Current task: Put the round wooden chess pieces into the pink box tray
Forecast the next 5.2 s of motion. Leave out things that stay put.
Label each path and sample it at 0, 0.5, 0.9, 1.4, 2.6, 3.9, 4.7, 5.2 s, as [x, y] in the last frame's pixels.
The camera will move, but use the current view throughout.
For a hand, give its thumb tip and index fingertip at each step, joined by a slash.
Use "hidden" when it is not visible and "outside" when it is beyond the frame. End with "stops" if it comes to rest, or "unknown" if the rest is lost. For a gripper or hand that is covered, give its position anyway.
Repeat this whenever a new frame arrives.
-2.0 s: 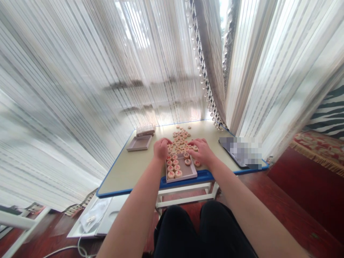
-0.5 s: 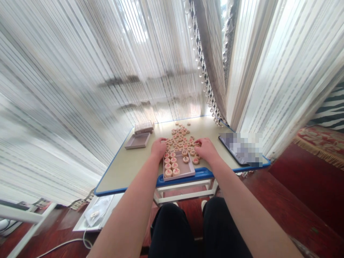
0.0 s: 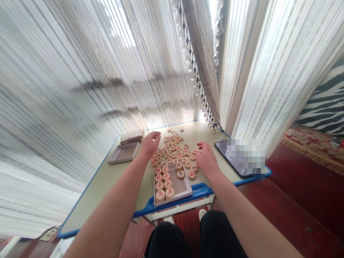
left hand: [159, 137]/[161, 135] [163, 136]/[164, 142] [161, 137]/[165, 143] [148, 130]/[160, 139] [146, 133]/[156, 139] [157, 145]/[158, 143] [157, 146]/[158, 146] [157, 141]/[156, 148]
right hand: [199, 151]/[196, 145] [186, 134]/[183, 135] [182, 133]/[181, 133] [174, 137]/[176, 133] [169, 135]/[165, 132] [160, 143]/[158, 143] [161, 142]/[160, 140] [160, 147]/[156, 146]

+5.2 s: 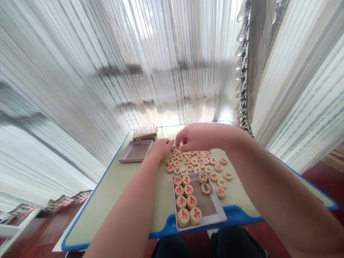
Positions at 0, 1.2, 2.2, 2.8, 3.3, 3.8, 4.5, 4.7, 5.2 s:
round wooden chess piece with black character: hidden [181, 161] [194, 143] [193, 143] [194, 142] [199, 158] [207, 184] stops
left hand: [175, 141]/[172, 148] [183, 167]/[181, 162] [195, 150]/[193, 144] [194, 148]/[194, 141] [195, 148]/[196, 140] [199, 158]/[197, 160] [206, 188]/[195, 178] [206, 187]/[193, 178] [201, 178]/[190, 173]
right hand: [185, 151]/[180, 150] [202, 142]/[203, 148] [197, 145]/[195, 146] [197, 146]/[193, 141] [197, 146]/[193, 141] [208, 175]/[205, 170] [213, 191]/[209, 185] stops

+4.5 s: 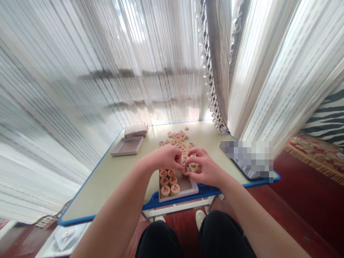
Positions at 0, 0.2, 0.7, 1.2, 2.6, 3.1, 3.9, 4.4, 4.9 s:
left hand: [184, 171]/[176, 165] [184, 171]/[174, 164] [180, 164]/[171, 160] [174, 155]/[169, 156] [174, 152]/[177, 152] [175, 154]/[177, 152] [187, 156]/[184, 153] [190, 156]/[190, 153] [189, 156]/[187, 152]
right hand: [190, 174]/[186, 169] [189, 174]/[186, 168] [188, 173]/[186, 170] [186, 173]/[184, 171] [190, 166]/[186, 163] [190, 161]/[188, 160] [189, 159]/[188, 153] [189, 159]/[188, 157] [193, 151]/[191, 155]

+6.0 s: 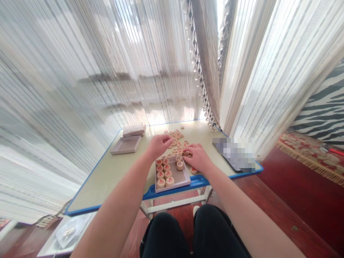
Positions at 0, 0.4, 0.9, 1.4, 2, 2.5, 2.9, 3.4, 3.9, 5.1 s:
round wooden chess piece with black character: [185, 154] [186, 161] [179, 175] [178, 174] [178, 175] [181, 174] stops
left hand: [173, 140]/[170, 145] [161, 146]/[162, 147] [160, 156]/[164, 158] [158, 152]/[160, 160] [159, 152]/[160, 160] [161, 153]/[160, 162] stops
right hand: [184, 157]/[183, 153] [185, 162]/[185, 156] [178, 179]/[176, 175] [176, 179]/[176, 174] [178, 180]/[176, 178] [180, 176]/[178, 176] [180, 176]/[178, 177] [182, 176]/[178, 176] [184, 175]/[179, 177] [185, 175]/[180, 175]

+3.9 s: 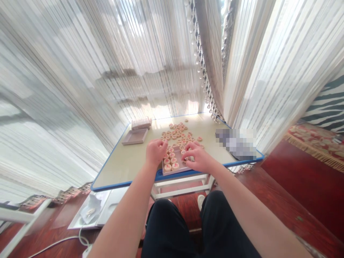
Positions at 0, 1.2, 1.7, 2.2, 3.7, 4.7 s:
left hand: [166, 141]/[165, 149] [165, 141]/[163, 151] [163, 144]/[161, 151] [163, 144]/[161, 152] [152, 135]/[161, 135] [164, 132]/[167, 132]
right hand: [187, 161]/[183, 162] [188, 161]/[183, 161] [187, 161]/[183, 161] [188, 161]/[184, 160] [189, 153]/[186, 153] [172, 130]/[170, 132]

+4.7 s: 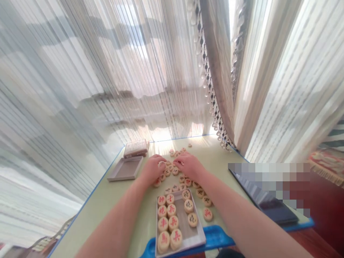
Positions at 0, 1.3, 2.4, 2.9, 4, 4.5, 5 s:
round wooden chess piece with black character: hidden hidden [173, 159] [172, 159] [197, 215] [196, 217] [197, 218]
left hand: [165, 164]/[169, 164] [167, 164]/[167, 167] [172, 159]/[174, 162] [170, 158]/[172, 165] [173, 213]/[179, 206] [165, 206]/[175, 205] [165, 199]/[173, 197]
right hand: [175, 164]/[173, 165] [176, 173]/[175, 172] [173, 164]/[172, 157] [173, 163]/[171, 159] [199, 222]/[194, 213] [199, 227]/[192, 216] [200, 228]/[193, 216]

